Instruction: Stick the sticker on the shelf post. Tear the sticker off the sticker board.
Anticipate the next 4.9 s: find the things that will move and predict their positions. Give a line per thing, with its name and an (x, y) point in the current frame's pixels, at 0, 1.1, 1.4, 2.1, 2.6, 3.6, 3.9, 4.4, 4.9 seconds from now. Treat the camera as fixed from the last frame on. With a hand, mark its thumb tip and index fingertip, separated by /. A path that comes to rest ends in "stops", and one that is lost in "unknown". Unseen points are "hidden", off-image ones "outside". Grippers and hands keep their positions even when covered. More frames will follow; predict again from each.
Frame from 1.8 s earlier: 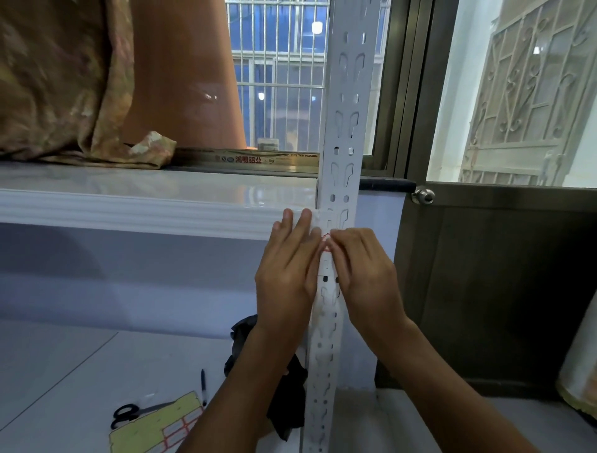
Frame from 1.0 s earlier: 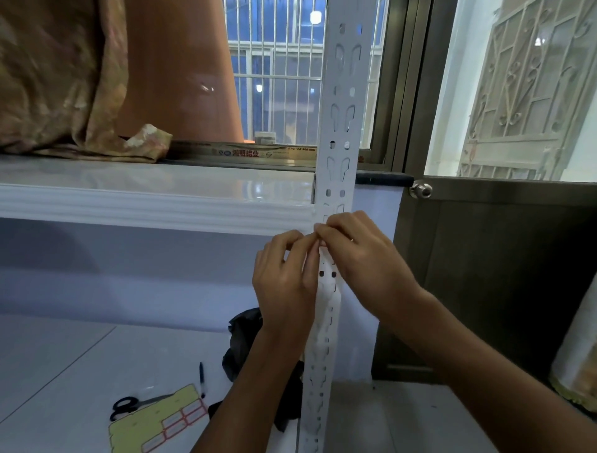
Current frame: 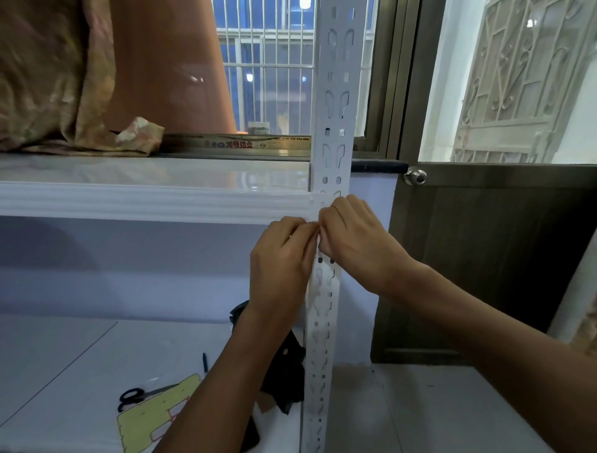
small red-bordered white sticker: hidden (324, 232) (324, 229) (323, 224) (312, 232) (297, 260) (271, 277) hidden hidden
left hand: (313, 232)/(311, 224) (318, 240)/(319, 230) (317, 236)/(315, 228) (317, 230)/(317, 224) (308, 234)/(311, 223) (292, 262)/(293, 254) (263, 280)/(269, 272) (241, 339)/(246, 337) (216, 334)/(224, 334)
right hand: (325, 227)/(331, 228) (326, 240)/(329, 238) (327, 234)/(324, 224) (329, 229)/(332, 233) (328, 240)/(331, 233) (307, 257)/(299, 253) (278, 281)/(267, 271) (251, 333)/(235, 352) (273, 338)/(269, 341)

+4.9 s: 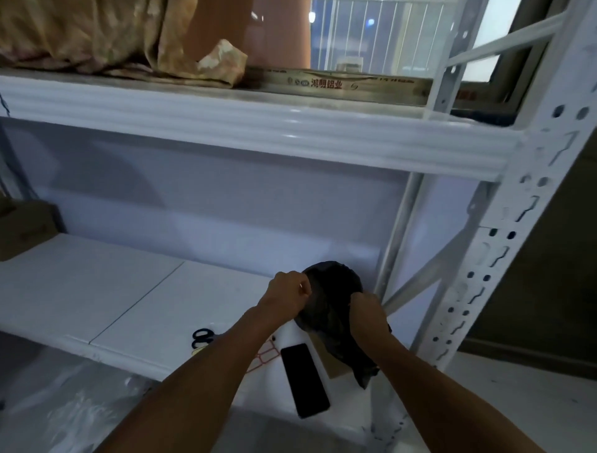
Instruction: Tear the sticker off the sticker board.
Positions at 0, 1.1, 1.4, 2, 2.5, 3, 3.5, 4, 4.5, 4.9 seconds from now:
yellow sticker sheet: (259, 354) (259, 354) (227, 362) (226, 359) (229, 365) (230, 372) (233, 375) stops
small red-bordered white sticker: (245, 357) (245, 357) (245, 357) (243, 358) (243, 370) (245, 373) (246, 375) stops
left hand: (301, 294)/(308, 296) (231, 325)/(234, 324) (227, 357)/(230, 351) (241, 373)/(241, 343) (235, 382)/(235, 361) (236, 390)/(235, 367) (235, 393)/(235, 373) (234, 398)/(238, 370) stops
right hand: (356, 308)/(353, 310) (270, 341)/(266, 330) (254, 359)/(247, 354) (245, 361)/(240, 349) (242, 372)/(244, 371) (240, 384)/(244, 363) (246, 375)/(248, 380) (246, 370)/(246, 359) (243, 382)/(244, 365) (245, 375)/(248, 372)

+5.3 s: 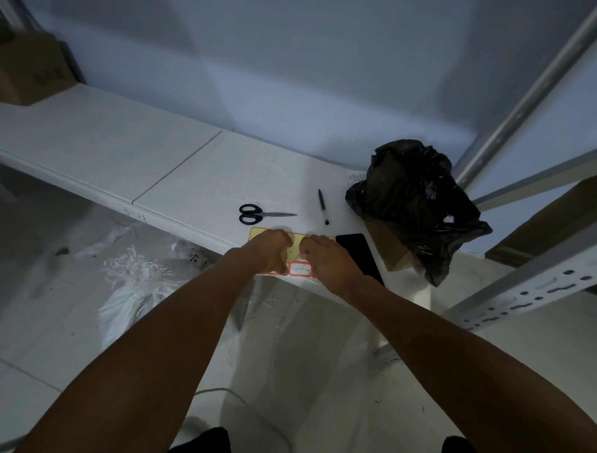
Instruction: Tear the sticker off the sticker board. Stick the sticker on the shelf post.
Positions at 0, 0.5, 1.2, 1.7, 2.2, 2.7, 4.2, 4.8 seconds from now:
yellow sticker sheet: (293, 251) (299, 257) (318, 268) (318, 268) hidden hidden hidden hidden
small red-bordered white sticker: (301, 257) (312, 252) (388, 209) outside hidden hidden hidden hidden
left hand: (286, 275)/(288, 250) (299, 258)/(304, 239) (370, 205)/(371, 209) (577, 128)/outside unknown
right hand: (309, 265)/(303, 248) (327, 251)/(314, 245) (388, 211)/(389, 206) outside unknown

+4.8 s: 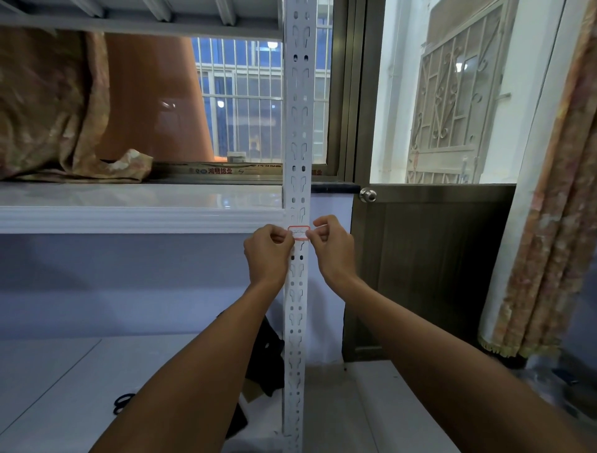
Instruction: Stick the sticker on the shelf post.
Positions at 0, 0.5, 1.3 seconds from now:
right hand: (310, 229)/(315, 224) (298, 229)/(308, 228) (298, 230)/(310, 226)

